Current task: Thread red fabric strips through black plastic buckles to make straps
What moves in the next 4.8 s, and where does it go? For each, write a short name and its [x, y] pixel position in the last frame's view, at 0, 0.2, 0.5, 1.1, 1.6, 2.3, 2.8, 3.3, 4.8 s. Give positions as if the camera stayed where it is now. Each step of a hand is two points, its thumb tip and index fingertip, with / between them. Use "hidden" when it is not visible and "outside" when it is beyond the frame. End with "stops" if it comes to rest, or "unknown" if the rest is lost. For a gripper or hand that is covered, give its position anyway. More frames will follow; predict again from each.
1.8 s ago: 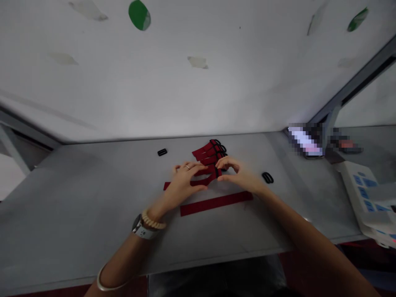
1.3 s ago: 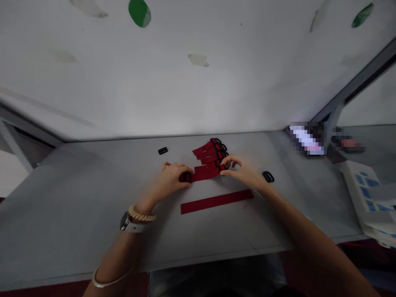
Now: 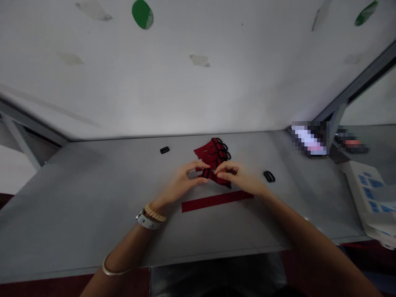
red strap with black buckles: [212, 175] [212, 174] [213, 176] [213, 179] [210, 174] [215, 187] [214, 179] [212, 181] [209, 180]
left hand: [209, 179]/[209, 167] [211, 177]/[210, 167] [215, 181]/[213, 170] [215, 182]/[213, 171] [213, 179]/[210, 168] [216, 193]/[217, 181] [215, 185]/[212, 174] [216, 187]/[213, 176] [216, 185]/[209, 172]
right hand: [217, 174]/[216, 175] [217, 173]/[219, 170] [214, 172]/[224, 167] [213, 173]/[218, 168] [212, 177]/[210, 168] [219, 179]/[223, 180] [218, 170]/[225, 166] [217, 173]/[224, 168] [217, 171]/[226, 169]

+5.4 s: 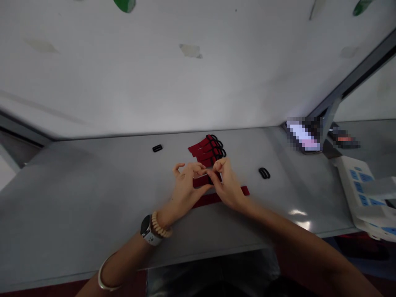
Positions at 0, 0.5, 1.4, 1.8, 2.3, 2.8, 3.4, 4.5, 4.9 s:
red strap with black buckles: [204, 181] [206, 172] [208, 174] [210, 178] [208, 181] [211, 178] [205, 174] stops
red fabric strip: [214, 198] [214, 198] [214, 198] [214, 198] [214, 198] [214, 198] [206, 201] [227, 181] [225, 181]
black rectangular slider buckle: [157, 148] [157, 148] [157, 148] [157, 148] [157, 148] [157, 148] hidden [183, 161] [192, 168]
left hand: [210, 181]/[202, 174] [207, 176]/[194, 168] [205, 175]/[201, 180] [206, 177]/[202, 181] [200, 179]/[200, 182] [198, 177]/[196, 181] [164, 158]/[168, 148] [185, 165]/[189, 155] [196, 172]/[199, 161]
right hand: [211, 171]/[215, 171] [203, 182]/[205, 169] [202, 184]/[202, 170] [204, 183]/[204, 175] [207, 185]/[207, 175] [215, 184]/[211, 174] [206, 198]/[204, 188] [211, 168]/[217, 178] [210, 169]/[217, 179]

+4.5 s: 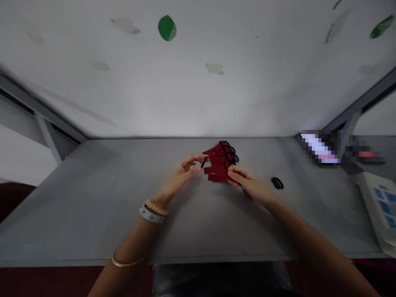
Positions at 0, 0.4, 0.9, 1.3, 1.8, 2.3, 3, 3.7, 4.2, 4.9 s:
red fabric strip: [241, 186] [239, 185] [223, 179] [231, 185] [227, 183] [221, 182] [224, 187] [207, 183] [205, 185] [200, 187]
black rectangular slider buckle: [204, 163] [213, 169] [216, 175] [218, 179] [222, 180] [227, 182] [212, 185] hidden hidden [189, 189]
black D-ring buckle: [277, 183] [277, 183] [277, 183] [277, 183] [277, 183] [277, 183] [277, 183] [277, 183] [262, 183] [244, 193]
left hand: [203, 167]/[206, 158] [213, 174]/[216, 164] [225, 186]/[220, 175] [222, 184]/[219, 173] [222, 187]/[224, 180] [229, 186]/[225, 178] [216, 189]/[213, 174] [224, 185]/[222, 178] [223, 184]/[225, 177] [225, 186]/[226, 179]
right hand: [227, 172]/[232, 182] [226, 172]/[232, 183] [222, 179]/[222, 173] [228, 173]/[233, 172] [221, 180]/[225, 175] [228, 177]/[219, 164] [235, 176]/[235, 169] [284, 188]/[274, 173] [264, 186]/[261, 180] [250, 195]/[241, 193]

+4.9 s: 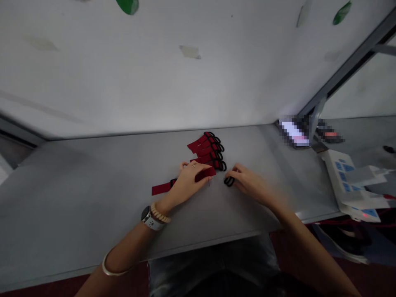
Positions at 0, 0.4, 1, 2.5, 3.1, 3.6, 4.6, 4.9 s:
red fabric strip: [186, 181] [183, 183] [185, 177] [204, 170] [207, 171] [205, 174] [207, 171] [204, 173]
black rectangular slider buckle: [173, 183] [173, 184] hidden [196, 170] [204, 171] [209, 174] [206, 172] [205, 173]
black D-ring buckle: [229, 181] [228, 179] [211, 167] hidden hidden hidden hidden hidden
left hand: [211, 177]/[212, 170] [213, 181]/[214, 174] [207, 171]/[209, 164] [200, 174]/[198, 165] [209, 177]/[207, 165] [213, 181]/[209, 170] [208, 177]/[207, 168] [207, 178]/[209, 167]
right hand: [235, 183]/[227, 182] [228, 183]/[225, 177] [215, 172]/[210, 162] [212, 171]/[211, 165] [211, 169]/[219, 164] [211, 170]/[215, 166] [217, 164]/[218, 162] [213, 167]/[213, 168]

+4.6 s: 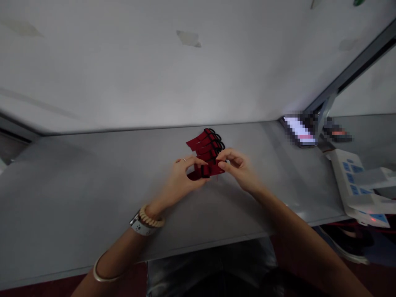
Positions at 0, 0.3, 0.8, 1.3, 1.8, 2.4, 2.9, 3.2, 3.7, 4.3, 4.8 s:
red fabric strip: [206, 171] [203, 173] [204, 173] [204, 175] [202, 174] [208, 168] [212, 165] [210, 171] [212, 176] [213, 174] [208, 167]
black rectangular slider buckle: [205, 172] [204, 173] [207, 173] [208, 176] [207, 173] [205, 170] [210, 168] [206, 172] [207, 176] [209, 175] [216, 167]
black D-ring buckle: hidden hidden hidden hidden hidden [206, 182] hidden hidden hidden hidden [224, 167]
left hand: [208, 177]/[207, 167] [206, 177]/[208, 167] [210, 179]/[212, 166] [207, 178]/[212, 160] [207, 176]/[210, 159] [209, 175]/[195, 169] [206, 168]/[204, 170] [207, 173]/[204, 176] [202, 178]/[203, 181] [204, 177]/[204, 181] [197, 169]/[196, 171]
right hand: [216, 164]/[217, 161] [213, 166]/[212, 168] [212, 169]/[219, 165] [211, 172]/[219, 166] [207, 172]/[216, 161] [207, 178]/[207, 167] [212, 172]/[210, 162] [208, 176]/[205, 167] [205, 180]/[203, 172] [204, 184]/[202, 171] [210, 175]/[210, 163]

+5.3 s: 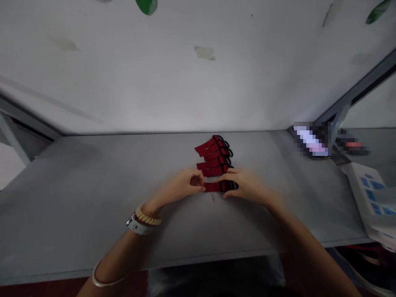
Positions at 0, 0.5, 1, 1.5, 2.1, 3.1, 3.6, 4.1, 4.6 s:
red strap with black buckles: [214, 172] [214, 172] [224, 172] [226, 166] [223, 165] [221, 166] [219, 169] stops
left hand: [204, 188]/[203, 189] [219, 188]/[220, 177] [212, 157]/[210, 146] [213, 151]/[214, 140] [211, 149]/[214, 139] [200, 141]/[204, 133] [207, 137]/[214, 130] [205, 136]/[211, 128] [205, 134]/[211, 127]
right hand: [224, 195]/[217, 182] [237, 159]/[237, 151] [233, 161]/[230, 149] [241, 145]/[238, 138] [233, 147]/[228, 140] [237, 135]/[230, 132] [228, 137]/[225, 134] [235, 133]/[232, 130] [238, 133]/[235, 130]

